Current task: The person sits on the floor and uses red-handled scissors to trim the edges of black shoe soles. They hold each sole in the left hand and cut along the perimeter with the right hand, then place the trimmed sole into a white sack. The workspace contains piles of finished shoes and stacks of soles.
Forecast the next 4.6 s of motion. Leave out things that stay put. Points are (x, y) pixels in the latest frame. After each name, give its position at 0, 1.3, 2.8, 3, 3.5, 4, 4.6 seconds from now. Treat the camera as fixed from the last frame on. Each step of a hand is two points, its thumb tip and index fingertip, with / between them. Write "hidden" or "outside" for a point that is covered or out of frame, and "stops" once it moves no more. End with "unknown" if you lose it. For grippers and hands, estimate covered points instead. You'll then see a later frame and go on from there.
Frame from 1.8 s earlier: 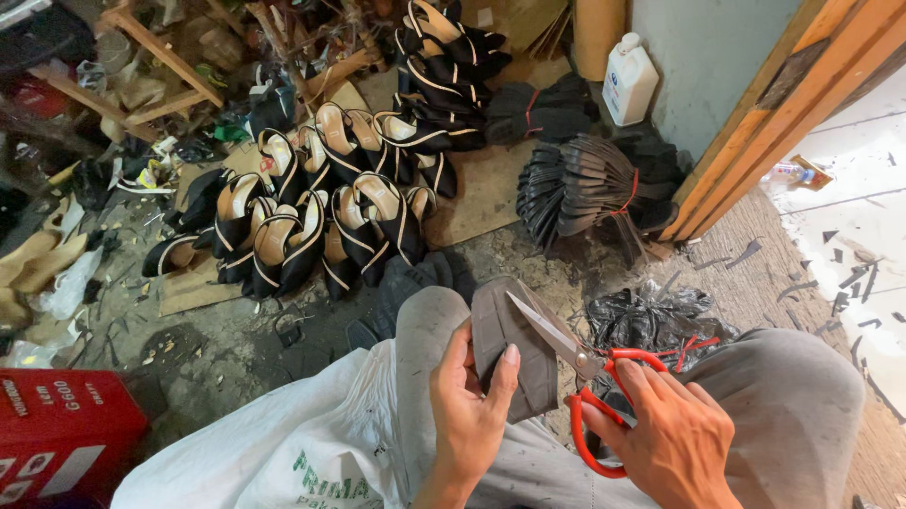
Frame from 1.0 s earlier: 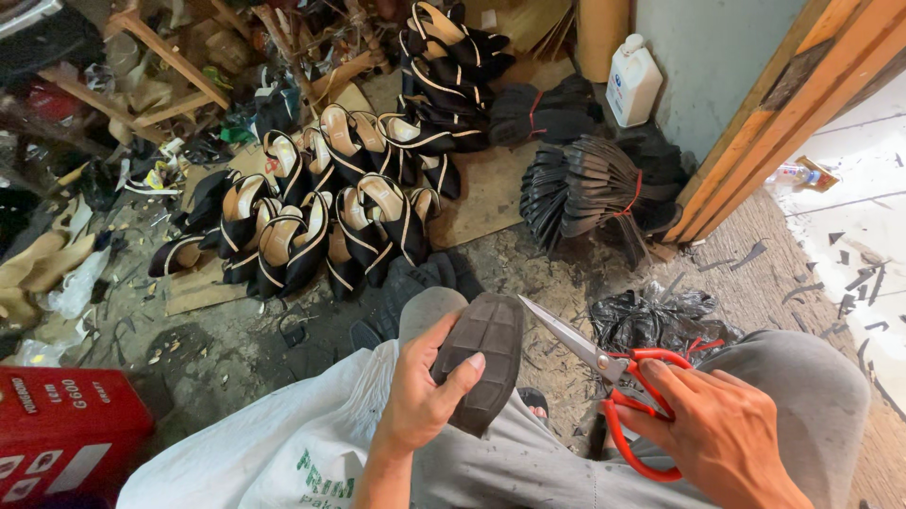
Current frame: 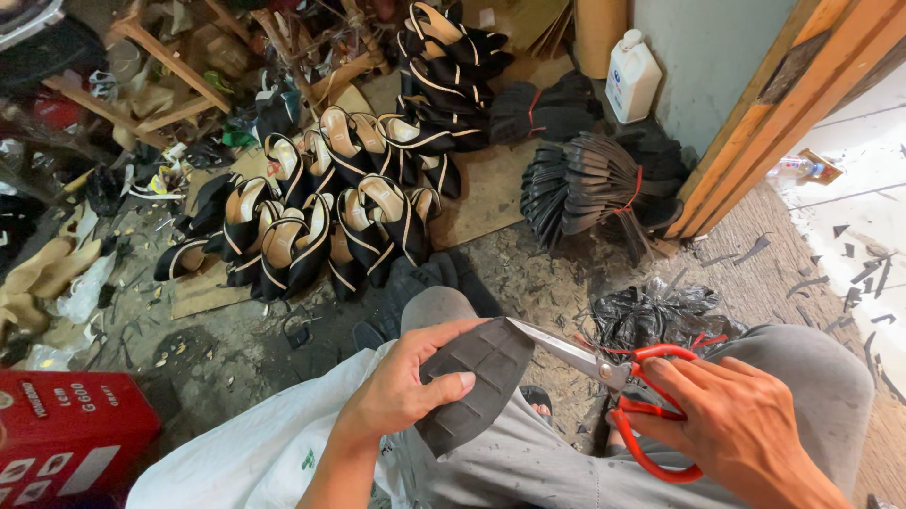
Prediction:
red-handled scissors: (619, 378) (641, 354) (586, 369) (578, 362) (582, 370) (578, 366) (576, 362)
black shoe sole: (474, 382) (417, 245) (463, 325) (469, 329) (465, 333) stops
left hand: (465, 382)/(493, 331) (440, 320)/(419, 280) (497, 339)/(460, 278) (504, 345)/(468, 281) (487, 334)/(466, 289) (496, 342)/(457, 282) (495, 343)/(468, 285)
right hand: (625, 417)/(647, 371) (626, 386)/(654, 356) (578, 410)/(611, 357) (572, 403)/(606, 348) (576, 410)/(607, 364) (574, 411)/(605, 355) (572, 406)/(604, 352)

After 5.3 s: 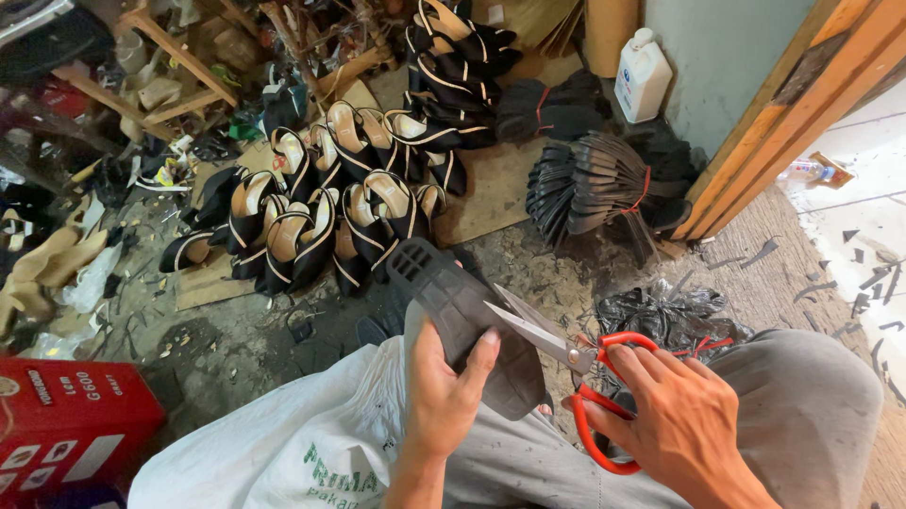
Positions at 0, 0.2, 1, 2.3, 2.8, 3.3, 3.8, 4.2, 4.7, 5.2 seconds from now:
red-handled scissors: (583, 361) (579, 359) (581, 362) (585, 359) (609, 350) (641, 350) (635, 352) (642, 352) (652, 354) (652, 354)
black shoe sole: (467, 325) (471, 333) (471, 336) (487, 318) (491, 315) (486, 362) (510, 327) (494, 308) (485, 310) (490, 318)
left hand: (493, 335)/(475, 295) (498, 339)/(475, 288) (493, 344)/(469, 289) (513, 344)/(498, 319) (514, 347)/(503, 322) (455, 316)/(479, 328) (492, 325)/(509, 303) (510, 327)/(495, 298) (475, 317)/(460, 293) (458, 312)/(436, 304)
right hand: (575, 405)/(614, 353) (573, 402)/(606, 352) (574, 405)/(607, 364) (578, 399)/(610, 351) (595, 385)/(632, 353) (623, 378)/(652, 375) (618, 382)/(644, 379) (626, 380)/(649, 378) (649, 382)/(633, 390) (642, 375)/(625, 381)

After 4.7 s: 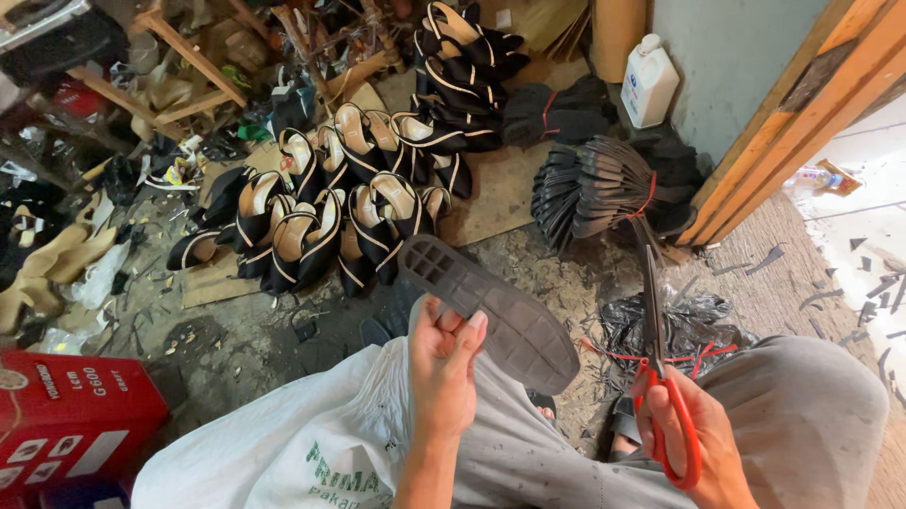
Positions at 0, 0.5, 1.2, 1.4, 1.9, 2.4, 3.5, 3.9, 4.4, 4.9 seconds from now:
red-handled scissors: (655, 359) (656, 358) (629, 384) (611, 395) (605, 385) (606, 385) (600, 386) (652, 366) (676, 343) (680, 348)
black shoe sole: (488, 311) (494, 320) (447, 319) (436, 321) (446, 327) (444, 324) (438, 327) (444, 326) (486, 333) (493, 328)
left hand: (479, 319)/(464, 295) (462, 313)/(440, 305) (492, 341)/(421, 292) (485, 344)/(407, 297) (482, 349)/(414, 298) (480, 345)/(416, 292) (476, 348)/(418, 302) (475, 344)/(426, 301) (442, 328)/(416, 287) (438, 325)/(424, 283)
right hand: (652, 386)/(636, 394) (646, 379)/(628, 385) (614, 416)/(646, 368) (607, 426)/(646, 383) (599, 425)/(638, 381) (601, 425)/(636, 383) (594, 426)/(630, 382) (628, 392)/(640, 387) (603, 387)/(631, 362) (616, 382)/(633, 368)

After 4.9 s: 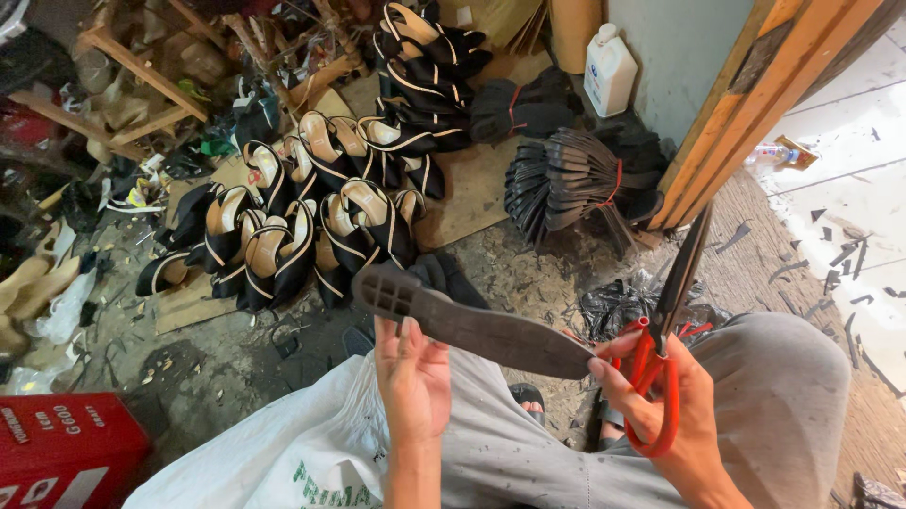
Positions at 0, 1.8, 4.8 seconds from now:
red-handled scissors: (658, 331) (785, 273) hidden
black shoe sole: (474, 328) (411, 318) hidden
left hand: (418, 331)/(401, 289) (428, 333)/(394, 317) (229, 244)/(183, 250)
right hand: (600, 371)/(615, 355) (765, 272)/(759, 279) (641, 191)/(626, 201)

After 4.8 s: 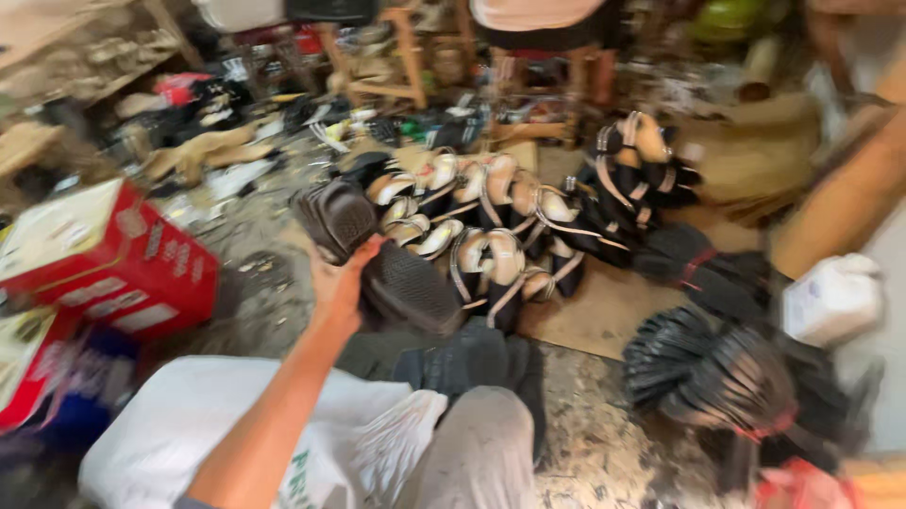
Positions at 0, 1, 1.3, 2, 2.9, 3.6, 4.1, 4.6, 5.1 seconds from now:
bundle of black soles: (374, 257) (630, 485) (637, 507) (638, 492) outside outside stops
black shoe sole: hidden hidden hidden hidden hidden hidden (604, 474) (651, 485) (631, 456)
red plastic tie string: hidden (646, 488) outside (664, 483) outside (640, 503) (643, 481) (618, 421) (611, 410)
left hand: (379, 234)/(341, 209) (592, 441)/(606, 473) (614, 471)/(626, 498) (620, 458)/(647, 484) outside/(628, 416) (632, 483)/(628, 438) (633, 485)/(627, 465) (636, 481)/(642, 477) (601, 490)/(606, 484)
right hand: (788, 457)/(758, 450) outside outside outside outside outside outside outside outside

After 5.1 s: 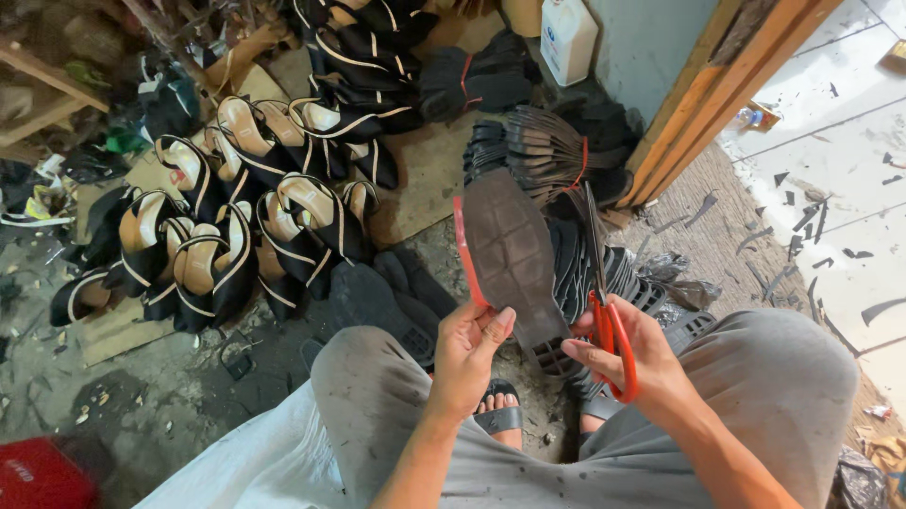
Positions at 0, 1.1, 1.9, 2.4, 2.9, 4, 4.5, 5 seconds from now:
red-handled scissors: (602, 300) (700, 287) (673, 290) (668, 289) (630, 302) (622, 367) (594, 395) (589, 399)
black shoe sole: (515, 271) (514, 286) (508, 292) (522, 285) (506, 276) (459, 304) (467, 336) (451, 329)
red plastic tie string: (466, 254) (457, 303) stops
left hand: (510, 315)/(513, 308) (503, 277)/(543, 259) (498, 278)/(535, 263) (515, 308)/(554, 272) (505, 288)/(502, 276) (451, 319)/(440, 306) (463, 351)/(452, 330) (456, 348)/(438, 324)
right hand: (566, 350)/(584, 330) (665, 299)/(663, 314) (648, 309)/(652, 333) (640, 306)/(643, 329) (589, 347)/(598, 335) (610, 414)/(638, 381) (590, 437)/(616, 381) (595, 447)/(613, 395)

